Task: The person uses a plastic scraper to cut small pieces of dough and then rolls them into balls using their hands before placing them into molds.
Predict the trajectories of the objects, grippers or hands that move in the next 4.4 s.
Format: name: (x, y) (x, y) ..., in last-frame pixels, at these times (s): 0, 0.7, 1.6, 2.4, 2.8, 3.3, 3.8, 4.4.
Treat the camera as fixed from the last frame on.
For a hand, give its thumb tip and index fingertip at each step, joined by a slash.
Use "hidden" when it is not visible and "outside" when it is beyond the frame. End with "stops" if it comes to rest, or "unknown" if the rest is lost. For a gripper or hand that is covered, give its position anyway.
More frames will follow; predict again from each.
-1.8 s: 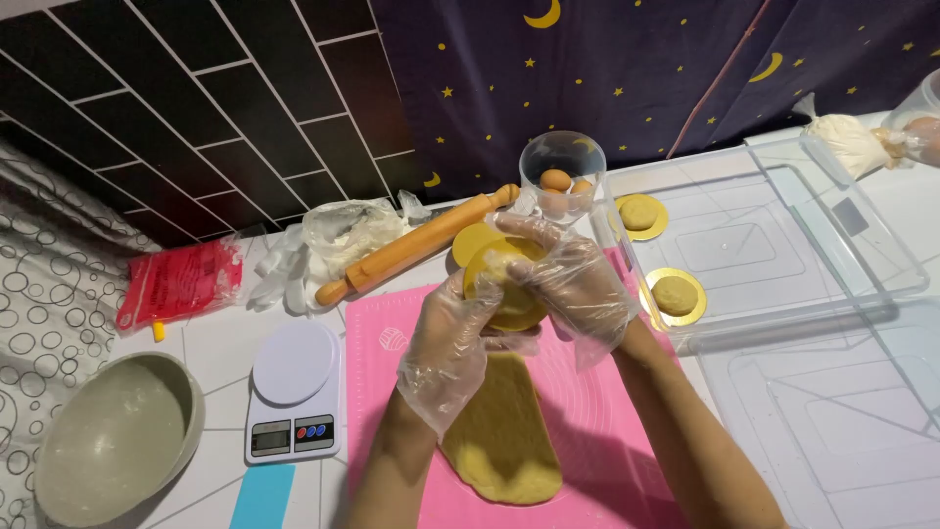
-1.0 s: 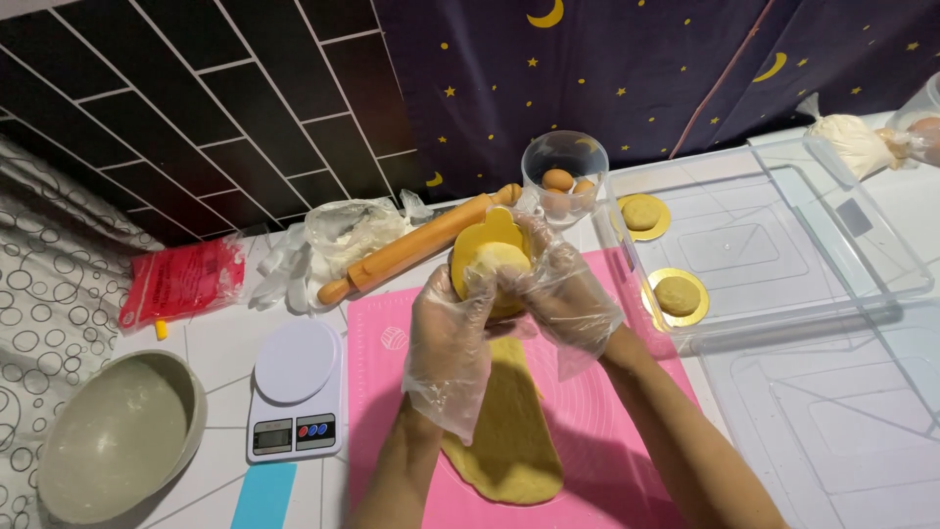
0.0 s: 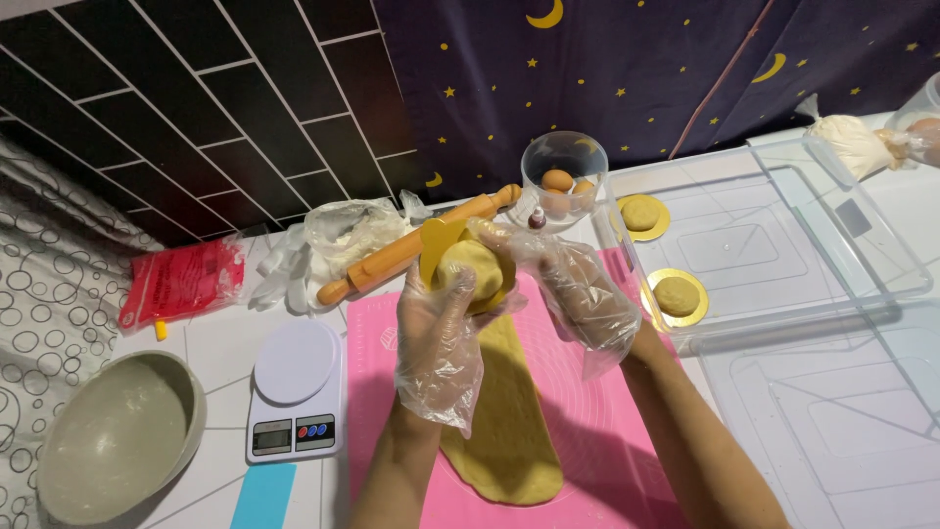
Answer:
small dough ball: (470, 270) (474, 271) (502, 275) (477, 272) (481, 277) (475, 272) (478, 283) (486, 293)
round gold cake board: (468, 267) (473, 269) (497, 275) (472, 270) (477, 282) (473, 272) (474, 283) (484, 294)
left hand: (481, 265)/(445, 231) (455, 254)/(455, 243) (511, 265)/(496, 252) (466, 257)/(457, 244) (487, 265)/(475, 248) (419, 241)/(441, 239) (477, 265)/(468, 258) (477, 274)/(481, 262)
right hand: (507, 277)/(483, 225) (492, 255)/(483, 237) (475, 244)/(480, 238) (516, 266)/(507, 259) (467, 268)/(470, 236) (512, 222)/(504, 243) (544, 314)/(529, 281) (489, 293)/(483, 251)

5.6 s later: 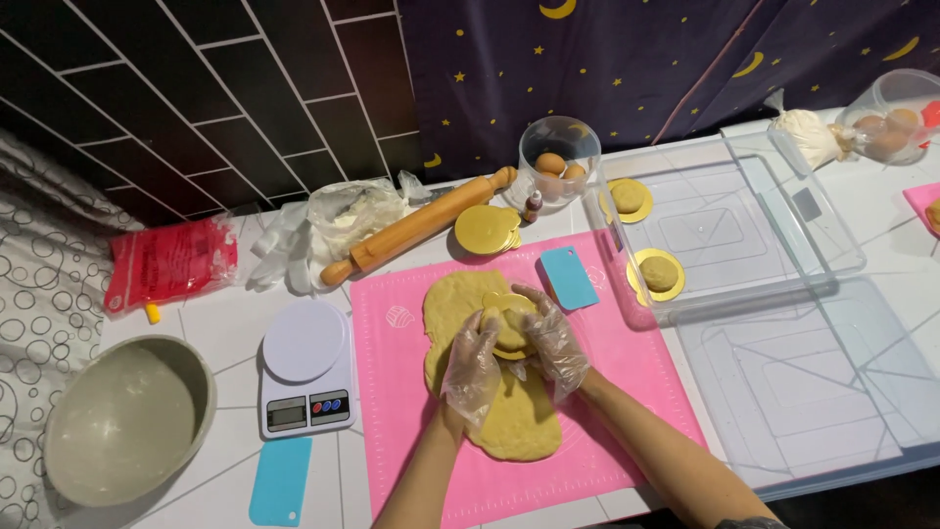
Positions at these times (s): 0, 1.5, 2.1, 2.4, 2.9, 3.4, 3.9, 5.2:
left hand: (487, 340)/(491, 317) (515, 327)/(476, 290) (516, 318)/(505, 297) (523, 325)/(505, 300) (503, 342)/(495, 314) (513, 316)/(520, 308) (508, 310)/(511, 302) (510, 320)/(513, 323)
right hand: (515, 312)/(513, 285) (484, 337)/(497, 286) (524, 316)/(504, 290) (526, 317)/(506, 295) (531, 335)/(497, 318) (527, 333)/(505, 311) (531, 313)/(529, 287) (525, 327)/(513, 296)

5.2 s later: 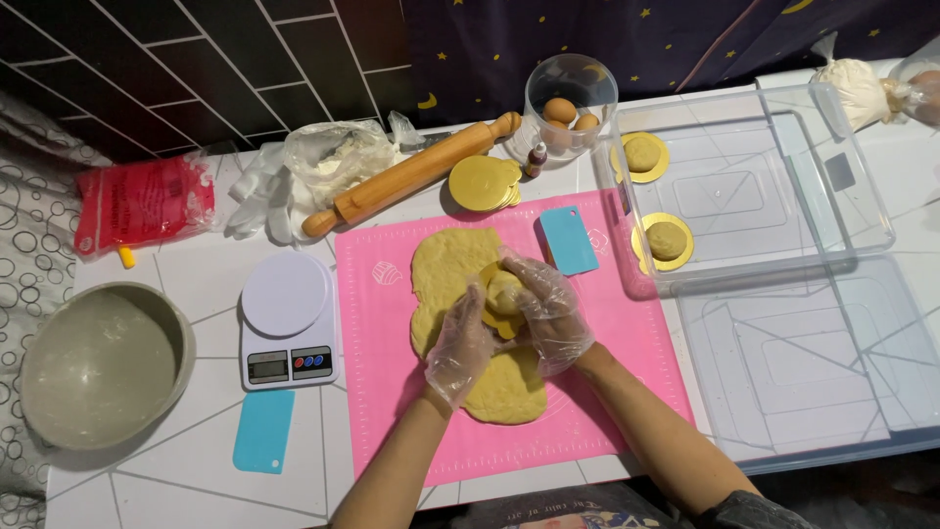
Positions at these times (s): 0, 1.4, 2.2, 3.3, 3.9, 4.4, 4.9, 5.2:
left hand: (502, 283)/(506, 286) (503, 273)/(505, 279) (520, 295)/(506, 290) (529, 295)/(507, 268) (503, 277)/(500, 264) (513, 322)/(478, 282) (518, 294)/(490, 261) (465, 267)/(482, 256)
right hand: (518, 292)/(508, 256) (491, 286)/(494, 268) (511, 289)/(498, 274) (508, 294)/(520, 250) (533, 289)/(522, 256) (527, 276)/(517, 253) (527, 284)/(517, 263) (533, 271)/(513, 248)

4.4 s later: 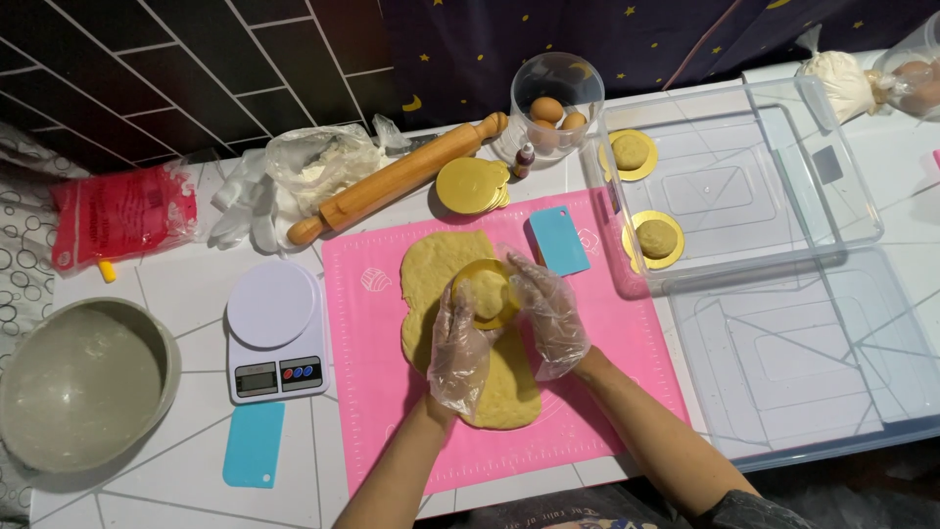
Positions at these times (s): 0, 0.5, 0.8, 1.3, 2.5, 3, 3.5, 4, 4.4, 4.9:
left hand: (505, 325)/(468, 286) (507, 298)/(479, 265) (452, 273)/(470, 260) (463, 285)/(478, 275) (463, 278)/(469, 264) (477, 272)/(483, 285) (487, 278)/(484, 279) (456, 269)/(482, 276) (464, 270)/(490, 275) (468, 276)/(479, 273)
right hand: (516, 280)/(506, 255) (517, 287)/(506, 266) (521, 275)/(501, 251) (520, 284)/(491, 263) (502, 305)/(503, 260) (487, 318)/(488, 264) (492, 314)/(489, 262) (490, 322)/(492, 270) (488, 337)/(476, 283) (499, 278)/(502, 250)

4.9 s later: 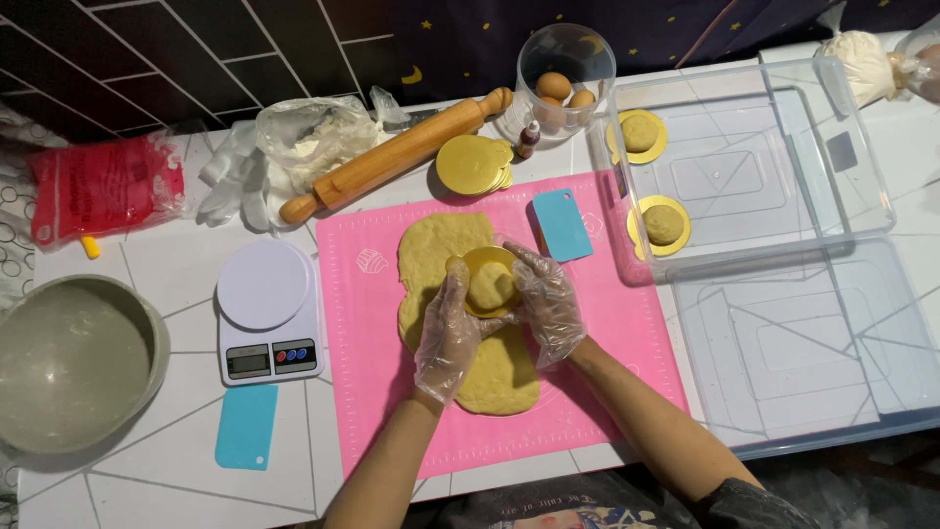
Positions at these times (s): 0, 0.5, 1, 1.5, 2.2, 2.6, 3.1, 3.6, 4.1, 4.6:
small dough ball: (492, 284) (479, 280) (485, 286) (475, 270) (489, 275) (496, 280) (494, 274) (500, 279) (490, 281) (497, 293)
round gold cake board: (489, 282) (475, 279) (478, 284) (471, 269) (484, 274) (489, 280) (488, 274) (496, 276) (485, 281) (492, 291)
left hand: (469, 262)/(480, 258) (484, 270)/(468, 264) (485, 278)/(465, 269) (478, 265)/(467, 255) (503, 279)/(492, 263) (509, 280)/(500, 259) (505, 268)/(495, 254) (514, 281)/(503, 276) (510, 276)/(495, 271) (526, 296)/(507, 278)
right hand: (502, 265)/(504, 235) (511, 271)/(500, 243) (483, 311)/(481, 281) (498, 286)/(495, 248) (526, 270)/(494, 245) (537, 272)/(500, 253) (537, 258)/(507, 239) (487, 284)/(496, 248) (530, 279)/(505, 243) (536, 278)/(492, 259)

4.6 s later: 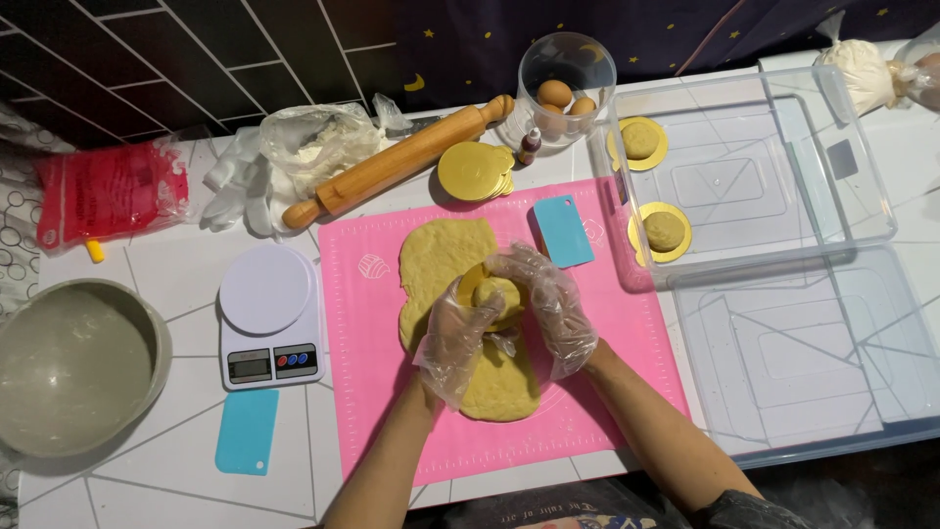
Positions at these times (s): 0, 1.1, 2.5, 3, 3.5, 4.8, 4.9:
small dough ball: (496, 298) (487, 291) (504, 279) (494, 302) (623, 211) (695, 172) (693, 173)
round gold cake board: (492, 297) (484, 293) (501, 284) (489, 305) (620, 212) (690, 175) (688, 176)
left hand: (526, 302)/(507, 284) (489, 272)/(490, 268) (482, 309)/(472, 276) (499, 284)/(494, 289) (466, 273)/(466, 269) (476, 275)/(472, 275) (477, 275)/(474, 275)
right hand: (535, 284)/(492, 265) (525, 288)/(497, 260) (524, 261)/(522, 257) (517, 295)/(514, 290) (649, 215)/(644, 202) (714, 177)/(711, 176) (714, 170)/(716, 165)

